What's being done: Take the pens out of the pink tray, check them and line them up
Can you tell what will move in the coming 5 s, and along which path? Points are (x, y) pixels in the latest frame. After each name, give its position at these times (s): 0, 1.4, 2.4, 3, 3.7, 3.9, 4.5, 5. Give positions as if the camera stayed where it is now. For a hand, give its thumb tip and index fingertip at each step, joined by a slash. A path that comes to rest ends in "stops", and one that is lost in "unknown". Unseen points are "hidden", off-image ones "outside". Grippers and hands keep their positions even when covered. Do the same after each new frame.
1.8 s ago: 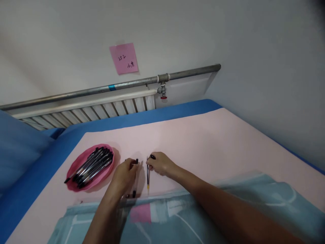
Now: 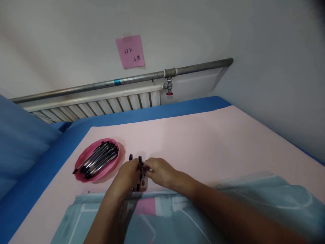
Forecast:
black gel pen with clear barrel: hidden (140, 152) (148, 164) (147, 163) (147, 164) (147, 164) (149, 167) (151, 175)
thin black ink refill: hidden hidden hidden hidden hidden hidden (156, 150) (162, 155)
left hand: (139, 169)/(141, 169) (143, 149)/(143, 154) (155, 154)/(153, 159) (155, 154)/(150, 161) (154, 154)/(151, 161) (155, 155)/(150, 161) (156, 157)/(153, 164) (156, 160)/(151, 167)
right hand: (148, 172)/(145, 172) (153, 144)/(149, 148) (153, 147)/(157, 149) (153, 148)/(155, 149) (152, 147)/(153, 148) (156, 144)/(158, 145) (158, 146)/(160, 143) (165, 141)/(167, 140)

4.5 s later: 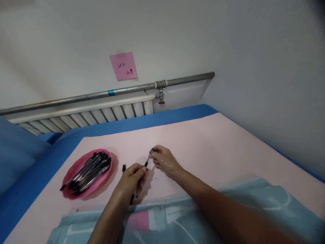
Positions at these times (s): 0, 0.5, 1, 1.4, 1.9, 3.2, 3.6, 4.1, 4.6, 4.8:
black gel pen with clear barrel: (140, 178) (143, 186) (141, 183) (139, 183) (138, 184) (137, 182) (137, 182) (137, 182) hidden hidden
black gel pen with clear barrel: hidden hidden hidden hidden hidden hidden (92, 168) (95, 160) (139, 173) (139, 176)
thin black ink refill: (148, 159) (154, 164) (146, 175) (142, 182) hidden (139, 184) (139, 184) (139, 184) hidden hidden
clear and black pen cap: hidden hidden (153, 155) (149, 161) (148, 169) (140, 177) (140, 177) (140, 177) hidden hidden
clear and black pen cap: hidden hidden hidden hidden hidden hidden hidden (99, 150) (145, 155) (147, 153)
left hand: (148, 166)/(145, 174) (148, 169)/(143, 177) (143, 168)/(143, 170) (139, 168)/(138, 168) (142, 173)/(142, 175) (99, 172)/(99, 168) (100, 172)/(101, 170) (100, 157)/(98, 156) (143, 162)/(143, 166) (144, 164)/(145, 168)
right hand: (150, 154)/(152, 151) (157, 150)/(159, 148) (150, 159)/(149, 158) (145, 165)/(144, 163) (147, 173)/(144, 174) (145, 170)/(141, 168) (145, 170)/(141, 169) (146, 170)/(141, 169) (144, 153)/(141, 157) (148, 149)/(146, 153)

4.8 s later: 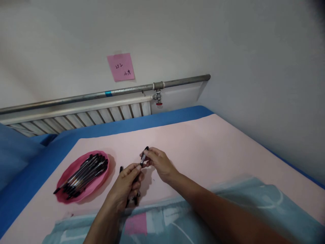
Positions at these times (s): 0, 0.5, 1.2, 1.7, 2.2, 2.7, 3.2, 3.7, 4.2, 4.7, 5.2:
black gel pen with clear barrel: (136, 178) (132, 181) (134, 181) (130, 184) (132, 183) (133, 183) (133, 184) (136, 188) (138, 187) (143, 184) (147, 186)
thin black ink refill: hidden hidden hidden hidden hidden hidden (143, 162) (142, 168) (157, 152) (150, 173) (149, 185)
clear and black pen cap: (145, 155) (152, 154) (151, 157) (151, 155) (151, 156) (151, 157) (155, 151) (152, 156) (171, 139) (156, 153) (149, 163)
left hand: (141, 166)/(142, 169) (140, 165)/(140, 167) (141, 165)/(140, 174) (138, 167)/(141, 171) (140, 166)/(142, 170) (140, 166)/(142, 171) (141, 167)/(144, 171) (143, 168)/(144, 173) (142, 168)/(143, 172) (144, 170)/(144, 170) (144, 178)/(144, 178)
right hand: (146, 150)/(143, 154) (143, 155)/(147, 157) (141, 160)/(144, 160) (140, 160)/(141, 160) (140, 159)/(142, 160) (140, 162)/(144, 162) (144, 154)/(147, 154) (143, 163)/(145, 163) (165, 140)/(168, 141) (152, 156)/(151, 158) (146, 165)/(146, 166)

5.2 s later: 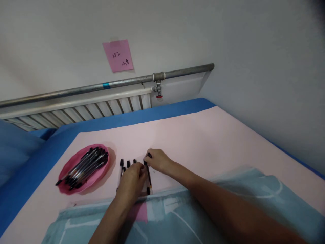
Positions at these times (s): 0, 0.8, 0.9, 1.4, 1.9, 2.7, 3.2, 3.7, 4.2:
black gel pen with clear barrel: hidden hidden hidden hidden (91, 161) (130, 159) (137, 168) stops
clear and black pen cap: (149, 155) (151, 167) (150, 165) (146, 170) (146, 170) (146, 170) hidden hidden hidden
clear and black pen cap: hidden hidden hidden hidden hidden (135, 148) (149, 143) (154, 156) (154, 148)
left hand: (144, 170)/(145, 170) (145, 175)/(146, 176) (146, 175)/(146, 177) (113, 158)/(114, 158) (99, 166)/(97, 163) (133, 158)/(134, 160) (144, 161)/(147, 164) stops
right hand: (146, 158)/(146, 159) (153, 175)/(153, 177) (150, 170)/(150, 169) (151, 169)/(148, 169) (149, 166)/(147, 166) (142, 152)/(141, 155) (149, 141)/(150, 146) (147, 146)/(149, 148) (142, 151)/(145, 150)

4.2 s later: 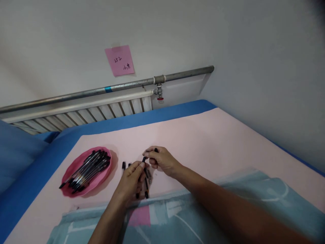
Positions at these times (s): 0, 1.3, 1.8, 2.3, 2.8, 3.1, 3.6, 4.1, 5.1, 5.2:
black gel pen with clear barrel: (139, 171) (139, 172) (143, 175) (147, 174) (156, 176) (157, 177) (153, 175) (153, 174) (151, 179) (151, 179)
thin black ink refill: hidden (147, 155) (159, 146) (165, 142) (156, 158) (158, 155) (158, 164) (156, 171) (153, 178) (153, 178)
clear and black pen cap: (156, 150) (159, 147) (177, 133) (182, 130) (162, 143) (165, 139) (160, 145) (154, 153) (156, 157) (155, 156)
left hand: (145, 162)/(148, 167) (146, 163)/(147, 168) (149, 166)/(151, 169) (148, 165)/(149, 162) (154, 168)/(153, 163) (157, 175)/(155, 163) (155, 182)/(156, 181) (157, 180)/(158, 180) (134, 166)/(135, 164) (122, 162)/(123, 160)
right hand: (144, 154)/(147, 153) (149, 150)/(153, 148) (165, 133)/(169, 132) (171, 130)/(175, 129) (157, 146)/(157, 145) (161, 140)/(159, 139) (158, 148)/(156, 148) (153, 155)/(152, 154) (157, 165)/(156, 165) (156, 164)/(155, 163)

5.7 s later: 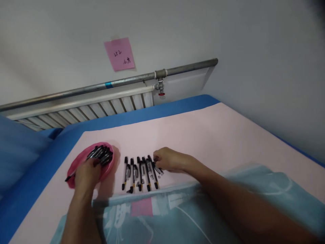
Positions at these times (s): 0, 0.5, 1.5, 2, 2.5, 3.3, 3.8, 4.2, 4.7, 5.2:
black gel pen with clear barrel: hidden (94, 160) (137, 163) (138, 167) (137, 167) (143, 173) (162, 168) (165, 172) (159, 167) (160, 171)
thin black ink refill: hidden hidden hidden hidden hidden (165, 137) (164, 151) (164, 155) (166, 157) (161, 167)
clear and black pen cap: hidden hidden (156, 142) (155, 147) (155, 145) (183, 123) (169, 133) (168, 135) (168, 135) (163, 142)
left hand: (98, 164)/(99, 161) (102, 163)/(100, 163) (143, 158)/(145, 159) (144, 158)/(146, 163) (143, 158)/(145, 161) (150, 162)/(152, 163) (161, 160)/(162, 160) (157, 164)/(158, 161) (165, 178)/(167, 175) (147, 167)/(150, 166)
right hand: (160, 166)/(158, 166) (158, 162)/(156, 163) (153, 141)/(154, 140) (145, 150)/(147, 150) (146, 148)/(148, 148) (172, 125)/(177, 124) (165, 136)/(166, 136) (165, 140)/(164, 139) (166, 140)/(166, 139) (163, 149)/(162, 148)

